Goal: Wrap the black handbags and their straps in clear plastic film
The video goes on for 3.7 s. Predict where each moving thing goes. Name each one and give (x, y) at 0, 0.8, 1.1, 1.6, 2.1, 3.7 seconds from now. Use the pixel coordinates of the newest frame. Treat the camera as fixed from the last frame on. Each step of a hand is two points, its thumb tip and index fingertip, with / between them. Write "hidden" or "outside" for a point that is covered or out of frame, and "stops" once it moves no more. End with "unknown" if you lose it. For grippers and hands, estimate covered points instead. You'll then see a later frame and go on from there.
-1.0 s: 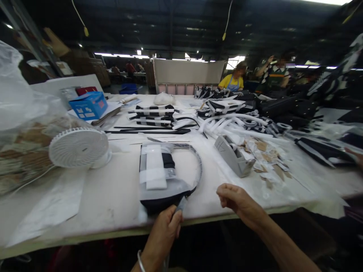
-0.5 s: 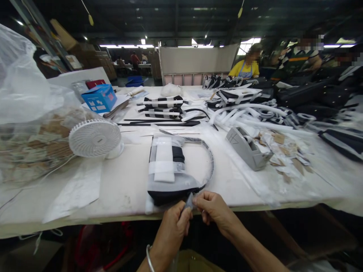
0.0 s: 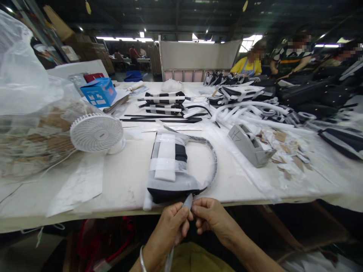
black handbag wrapped in film: (172, 168) (169, 167) (170, 171) (171, 170) (171, 170) (188, 168)
left hand: (190, 205)/(191, 219) (180, 214)/(185, 233) (174, 227)/(180, 228) (176, 224)/(179, 230) (183, 220)/(183, 237) unknown
right hand: (190, 205)/(192, 212) (190, 210)/(185, 206) (185, 197)/(183, 211) (183, 214)/(188, 226) (182, 214)/(188, 223) (219, 175)/(222, 171)

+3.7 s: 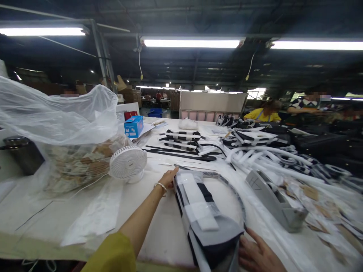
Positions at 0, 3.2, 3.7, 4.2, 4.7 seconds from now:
black handbag wrapped in film: (203, 215) (209, 224) stops
hang tag with string: hidden (323, 199) (331, 193) (257, 171) (221, 200)
right hand: (243, 232)/(245, 228) (336, 190)/(334, 193) (329, 179)/(333, 178) (268, 164)/(273, 173) (234, 191)/(238, 201)

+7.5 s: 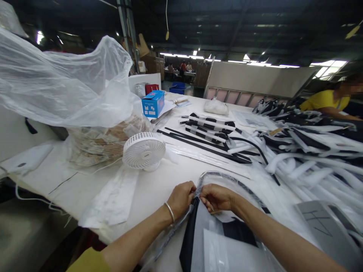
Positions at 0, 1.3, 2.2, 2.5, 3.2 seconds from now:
hang tag with string: (211, 212) (209, 207) (201, 191) (193, 197) hidden
left hand: (193, 196)/(197, 195) (194, 188)/(190, 191) (194, 189)/(191, 192) (191, 185)/(188, 190) (193, 191)/(194, 193)
right hand: (202, 199)/(202, 202) (215, 212)/(196, 206) (206, 197)/(206, 194) (193, 195)/(199, 195) (194, 192)/(198, 196)

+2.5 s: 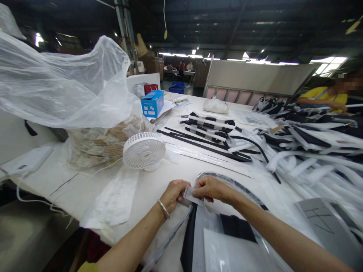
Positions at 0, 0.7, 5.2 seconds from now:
hang tag with string: (193, 196) hidden (175, 209)
right hand: (193, 194)/(200, 194) (195, 191)/(198, 195) (332, 179)/(321, 162)

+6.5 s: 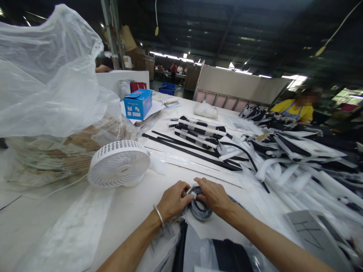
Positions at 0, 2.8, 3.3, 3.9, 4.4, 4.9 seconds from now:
brown paper strip: hidden hidden hidden (327, 194) (258, 203) (257, 207)
white paper strip: hidden hidden hidden (347, 211) (261, 201) (250, 195)
right hand: (200, 194)/(196, 184) outside unknown

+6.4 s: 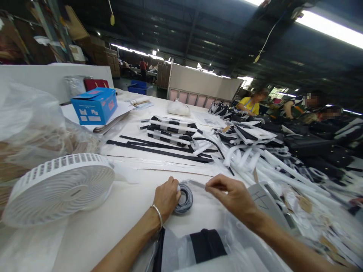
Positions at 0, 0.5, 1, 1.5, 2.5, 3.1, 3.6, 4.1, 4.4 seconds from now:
white paper strip: (197, 184) (200, 213) (198, 207) (182, 202) hidden (185, 193) (182, 195) (178, 192) (176, 192)
left hand: (177, 190)/(177, 188) (175, 189)/(177, 187) (175, 189)/(177, 187) (176, 189)/(178, 187) (175, 189)/(178, 189) (177, 190)/(180, 186) (178, 180)/(174, 195) (182, 181)/(180, 189) (180, 181)/(175, 189)
right hand: (210, 188)/(209, 188) (197, 210)/(194, 216) (198, 204)/(195, 212) (187, 217)/(187, 226) (184, 198)/(181, 201) (187, 191)/(180, 184) (188, 190)/(181, 187) (185, 191)/(177, 185) (184, 192)/(178, 191)

